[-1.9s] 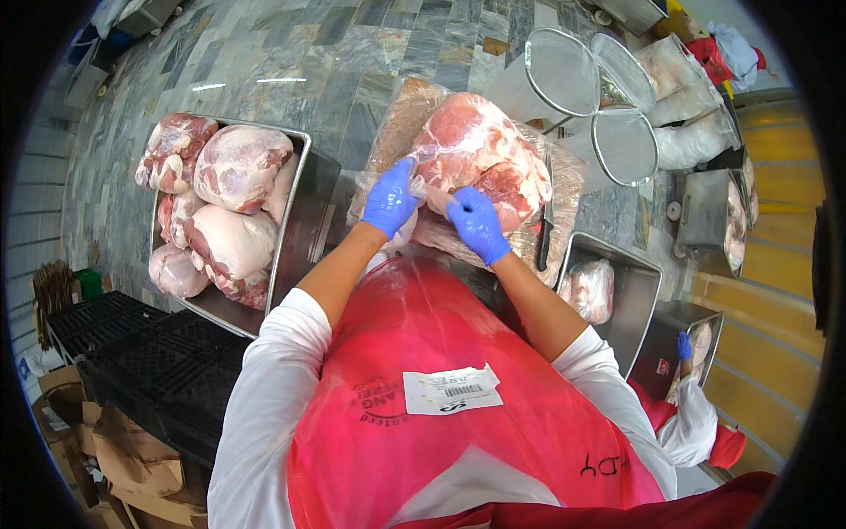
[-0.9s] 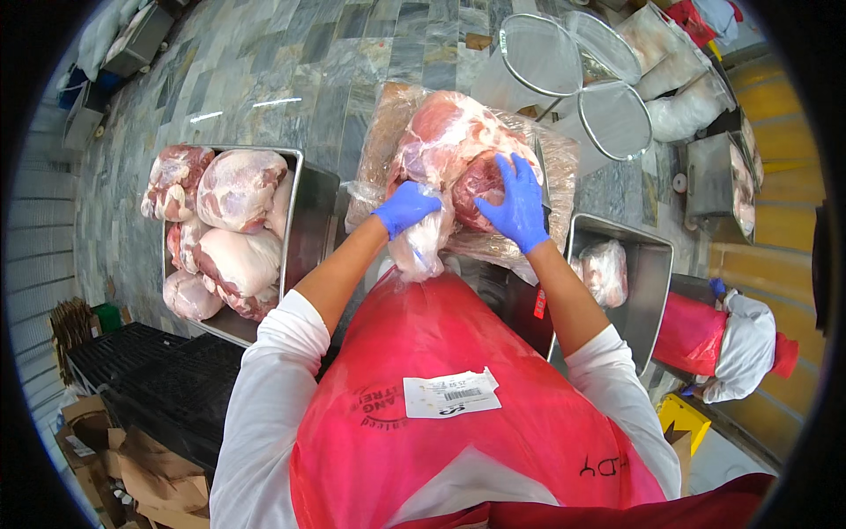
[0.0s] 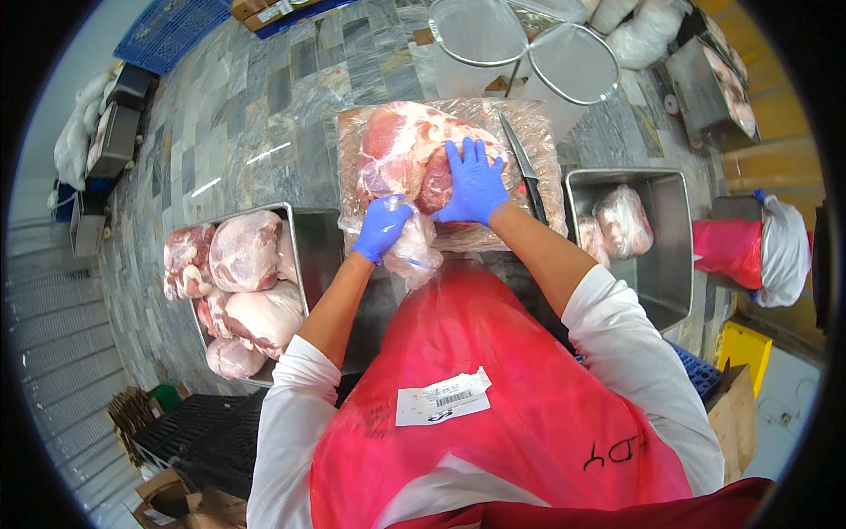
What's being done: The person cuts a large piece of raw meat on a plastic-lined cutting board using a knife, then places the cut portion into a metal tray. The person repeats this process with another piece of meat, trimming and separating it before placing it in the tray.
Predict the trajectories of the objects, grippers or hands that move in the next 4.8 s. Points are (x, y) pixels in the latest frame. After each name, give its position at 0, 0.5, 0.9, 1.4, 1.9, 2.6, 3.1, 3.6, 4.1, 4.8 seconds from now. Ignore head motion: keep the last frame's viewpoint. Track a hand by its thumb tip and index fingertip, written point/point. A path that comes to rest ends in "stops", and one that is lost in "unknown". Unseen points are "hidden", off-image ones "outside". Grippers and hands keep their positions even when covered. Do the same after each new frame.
crumpled clear plastic wrap: (412, 249) (418, 230) (424, 233) (361, 209) (307, 123) (447, 120) (611, 27) hidden hidden hidden
left hand: (410, 208)/(412, 208) (407, 190)/(414, 181) (406, 191)/(411, 195) (337, 154)/(346, 159) (201, 59)/(225, 44) (408, 93)/(413, 100) (427, 47)/(439, 56) (335, 345)/(332, 349) (361, 368)/(358, 370) (376, 199)/(354, 177)
right hand: (438, 215)/(454, 143) (440, 210)/(449, 142) (437, 189)/(451, 141) (432, 212)/(448, 140) (355, 219)/(360, 152) (490, 99)/(456, 90) (659, 42)/(638, 17) (588, 80)/(585, 84) (415, 190)/(415, 129) (433, 187)/(437, 124)

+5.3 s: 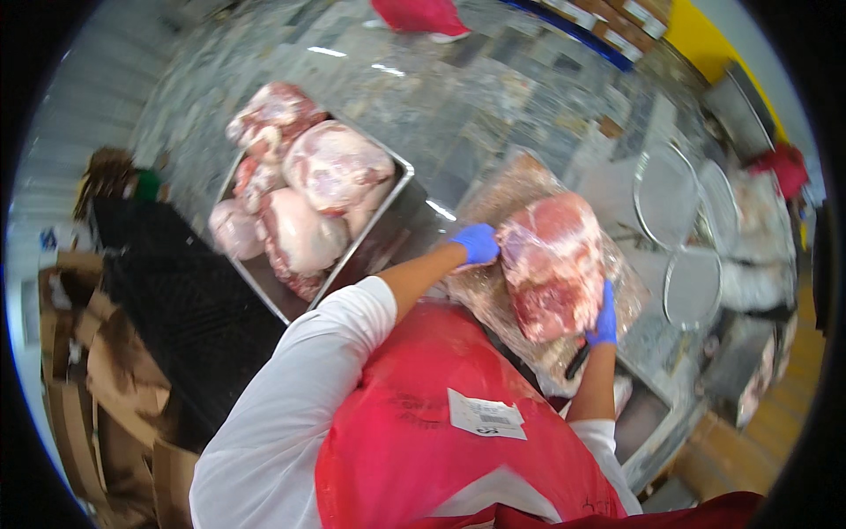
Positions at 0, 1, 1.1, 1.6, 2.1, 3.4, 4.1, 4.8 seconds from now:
red lean pork leg: (553, 264) (457, 265) (422, 269) (273, 292) (287, 260) (285, 264) (280, 252) (280, 252)
left hand: (492, 257)/(488, 252) (388, 278)/(388, 273) (350, 285)/(351, 282) (207, 282)/(211, 280) (280, 268)/(271, 249) (288, 251)/(280, 240) (319, 268)/(316, 265) (301, 188)/(293, 186)
right hand: (607, 284)/(589, 275) (516, 261)/(495, 260) (476, 258)/(459, 261) (295, 277)/(287, 293) (472, 272)/(480, 281) (520, 389)/(519, 394) (559, 347)/(558, 353) (540, 415)/(538, 420)

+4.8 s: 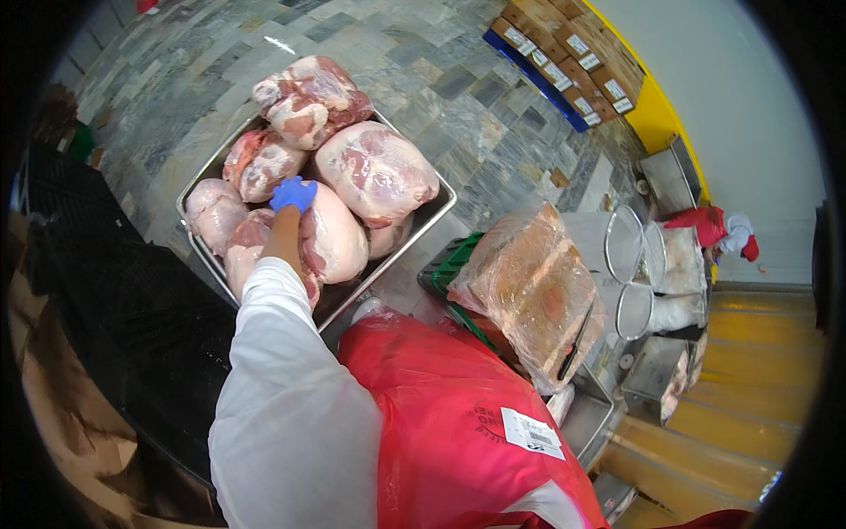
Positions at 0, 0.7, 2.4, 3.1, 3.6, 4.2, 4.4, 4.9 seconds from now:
left hand: (315, 185)/(298, 180) (335, 208)/(303, 191) (520, 325)/(520, 314) (548, 378)/(544, 371) (522, 361)/(508, 353) (505, 347)/(493, 349) (504, 346)/(491, 352) (505, 352)/(493, 359)
right hand: (531, 412)/(528, 417) (521, 430)/(518, 434) (508, 441)/(502, 440) (486, 434)/(477, 433) (499, 427)/(488, 431) (509, 421)/(499, 418) (510, 422)/(503, 417) (500, 424)/(497, 417)

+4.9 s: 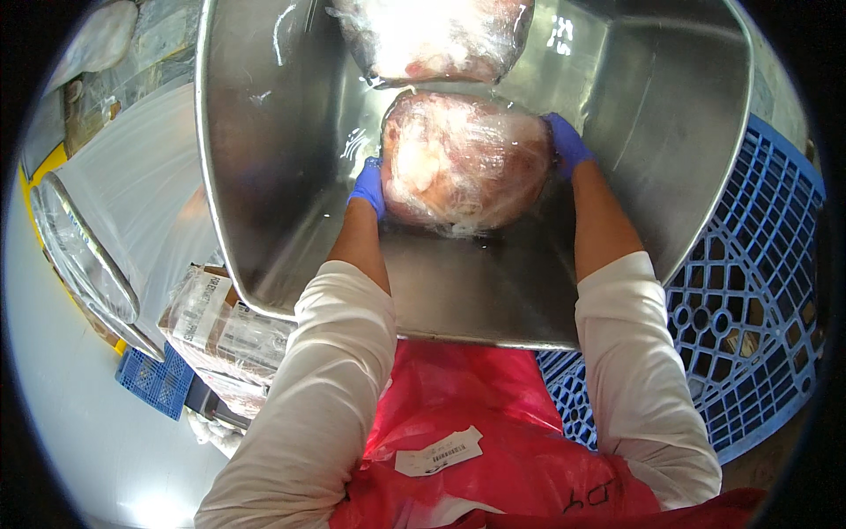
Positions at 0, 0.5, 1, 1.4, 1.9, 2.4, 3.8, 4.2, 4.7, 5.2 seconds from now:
large pork leg with pale skin: (465, 160) (473, 175) (487, 281) (392, 460) (317, 445) (280, 447) (278, 445) (281, 460) stops
clear plastic wrap sheet: (465, 165) (474, 181) (489, 318) (374, 513) (316, 475) (286, 471) (263, 472) (280, 489) (287, 469) (290, 453)
left hand: (376, 153)/(402, 158) (385, 150)/(412, 160) (322, 226)/(360, 216) (294, 384)/(324, 362) (316, 442)/(320, 417) (303, 449)/(313, 427) (331, 446)/(311, 441) (316, 458)/(315, 457) (335, 472)/(334, 470) (348, 456)/(341, 448)
right hand: (541, 115)/(524, 123) (561, 146)/(547, 146) (663, 250)/(651, 225) (692, 477)/(698, 396) (268, 430)/(256, 397) (265, 440)/(233, 434) (210, 409)/(209, 401) (266, 450)/(238, 448) (202, 395)/(203, 383) (219, 358)/(225, 357)

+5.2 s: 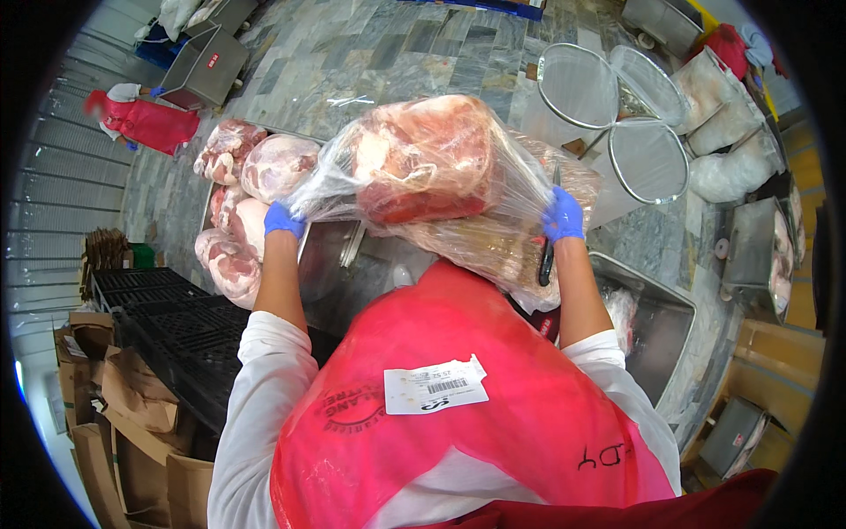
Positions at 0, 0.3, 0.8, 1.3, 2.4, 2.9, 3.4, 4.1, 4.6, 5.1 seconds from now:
large pork leg with pale skin: (423, 159) (423, 159) (423, 159) (423, 159) (423, 159) (423, 161) (423, 161) (429, 164) (425, 159) (439, 168)
clear plastic wrap sheet: (423, 169) (423, 173) (431, 177) (431, 172) (399, 165) (364, 188) (394, 188) (410, 197) (421, 194) (442, 197)
left hand: (286, 194)/(296, 186) (274, 202)/(287, 196) (355, 215)/(357, 212) (346, 170)/(349, 165) (271, 145)/(277, 137) (259, 186)/(273, 182) (380, 152)/(378, 153) (381, 184)/(379, 183) (377, 180)/(379, 184) (406, 150)/(408, 165)
right hand: (554, 186)/(551, 191) (567, 188)/(560, 188) (517, 218)/(521, 218) (561, 191)/(553, 186) (567, 172)/(593, 167) (449, 175)/(460, 145) (469, 166)/(466, 133) (464, 182)/(488, 147) (459, 186)/(474, 151) (463, 190)/(481, 154)

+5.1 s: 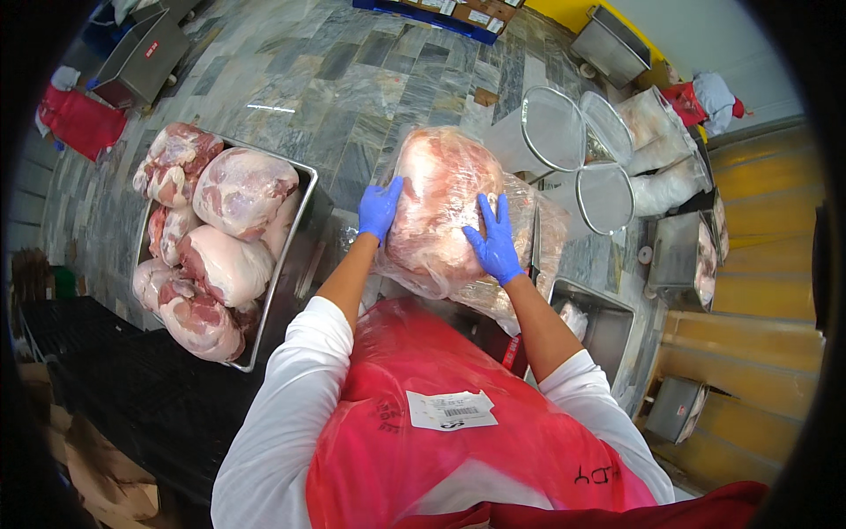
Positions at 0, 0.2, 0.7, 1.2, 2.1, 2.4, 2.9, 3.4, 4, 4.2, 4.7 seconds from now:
large pork leg with pale skin: (443, 208) (435, 213) (432, 217) (428, 222) (483, 212) (464, 217) (491, 226) stops
clear plastic wrap sheet: (426, 231) (425, 229) (410, 231) (421, 234) (387, 228) (363, 242) (360, 237) (391, 236) (399, 196) (406, 206) (395, 219)
white and blue label: hidden hidden hidden hidden (495, 192) (495, 192) (517, 209) (446, 208) (414, 255) (397, 242) hidden
left hand: (392, 181)/(386, 196) (377, 206)/(385, 223) (362, 226)/(371, 241) (364, 209)/(371, 228) (279, 202)/(280, 235) (242, 241)/(249, 270) (227, 237)/(240, 254) (288, 204)/(335, 205) (409, 222)/(406, 222) (386, 215)/(386, 231) (366, 228)/(361, 233)
right hand: (465, 231)/(484, 196) (470, 231)/(489, 192) (472, 234)/(496, 214) (480, 233)/(475, 227) (527, 225)/(505, 223) (521, 227)/(504, 223) (498, 219)/(521, 200) (442, 223)/(439, 213) (401, 235)/(383, 239) (411, 250)/(420, 233) (394, 248)/(396, 239)

